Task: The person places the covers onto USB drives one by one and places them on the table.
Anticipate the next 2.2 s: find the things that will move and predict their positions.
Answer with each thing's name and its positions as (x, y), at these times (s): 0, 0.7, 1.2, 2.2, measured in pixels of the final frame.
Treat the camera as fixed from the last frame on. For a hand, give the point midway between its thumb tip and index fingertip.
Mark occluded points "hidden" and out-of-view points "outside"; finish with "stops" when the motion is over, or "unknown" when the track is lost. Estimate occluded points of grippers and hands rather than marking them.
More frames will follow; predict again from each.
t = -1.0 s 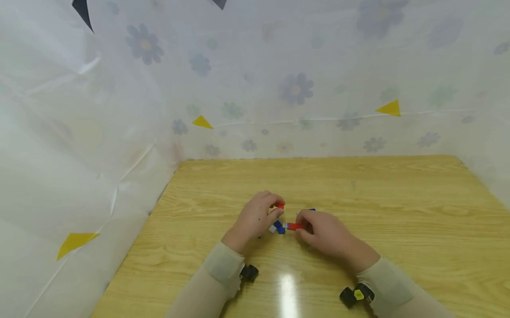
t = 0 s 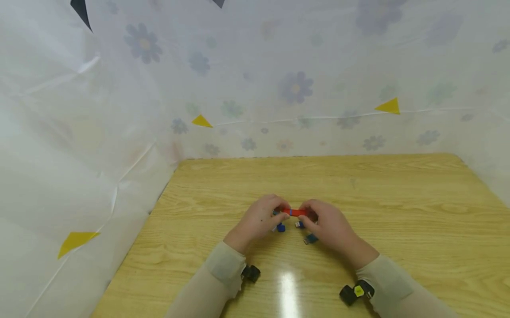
red USB drive: (298, 213) (298, 213) (304, 193) (301, 193)
red USB cap: (287, 211) (289, 212) (296, 193) (293, 192)
left hand: (292, 214) (294, 213) (287, 204) (279, 207)
right hand: (301, 216) (301, 215) (308, 196) (309, 198)

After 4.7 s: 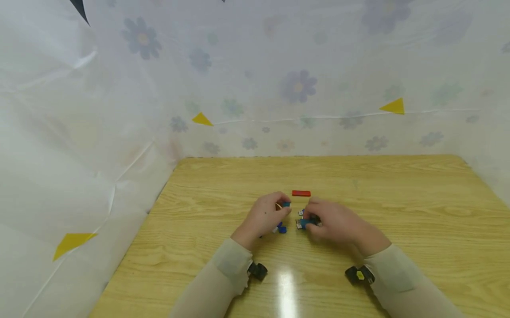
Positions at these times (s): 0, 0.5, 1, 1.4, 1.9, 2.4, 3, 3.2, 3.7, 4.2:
teal USB drive: (306, 222) (307, 213) (304, 214) (303, 212) (302, 212) (302, 211) (305, 204) (308, 200) (302, 200) (302, 199)
teal USB cap: (286, 204) (290, 208) (293, 212) (294, 212) (293, 211) (292, 210) (297, 204) (299, 199) (294, 200) (294, 199)
left hand: (293, 205) (299, 209) (302, 214) (302, 215) (300, 215) (300, 214) (295, 208) stops
right hand: (308, 225) (308, 217) (304, 217) (304, 216) (305, 214) (304, 213) (312, 207) (314, 202) (309, 201) (310, 199)

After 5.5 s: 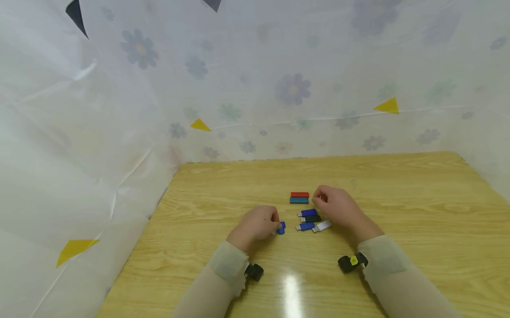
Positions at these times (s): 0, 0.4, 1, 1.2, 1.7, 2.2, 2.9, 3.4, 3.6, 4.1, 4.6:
dark blue USB drive: (308, 213) (308, 213) (308, 213) (308, 213) (306, 213) (307, 213) (298, 210) (297, 210) (296, 211) (297, 207) (296, 206)
dark blue USB cap: (282, 224) (283, 223) (282, 221) (283, 215) (284, 212) (283, 212) (282, 209) (284, 207) (286, 210) (287, 208) (285, 205)
left hand: (282, 226) (288, 225) (286, 224) (288, 217) (292, 214) (292, 215) (289, 209) (291, 208) (292, 210) (294, 208) (292, 206)
right hand: (315, 201) (314, 202) (313, 204) (313, 205) (311, 211) (313, 211) (304, 209) (304, 210) (303, 210) (302, 204) (294, 208)

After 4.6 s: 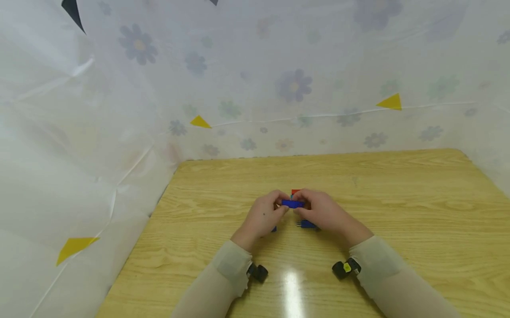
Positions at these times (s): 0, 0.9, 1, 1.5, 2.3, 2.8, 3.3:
dark blue USB cap: (285, 203) (286, 205) (285, 205) (290, 206) (294, 207) stops
right hand: (295, 206) (296, 208) (295, 207) (300, 205) (304, 207) (307, 204) (305, 201)

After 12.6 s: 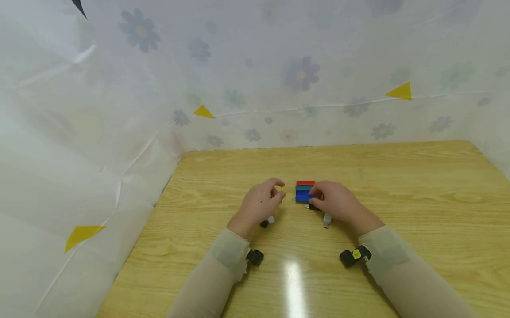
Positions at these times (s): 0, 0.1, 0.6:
left hand: (288, 188) (288, 189) (280, 207)

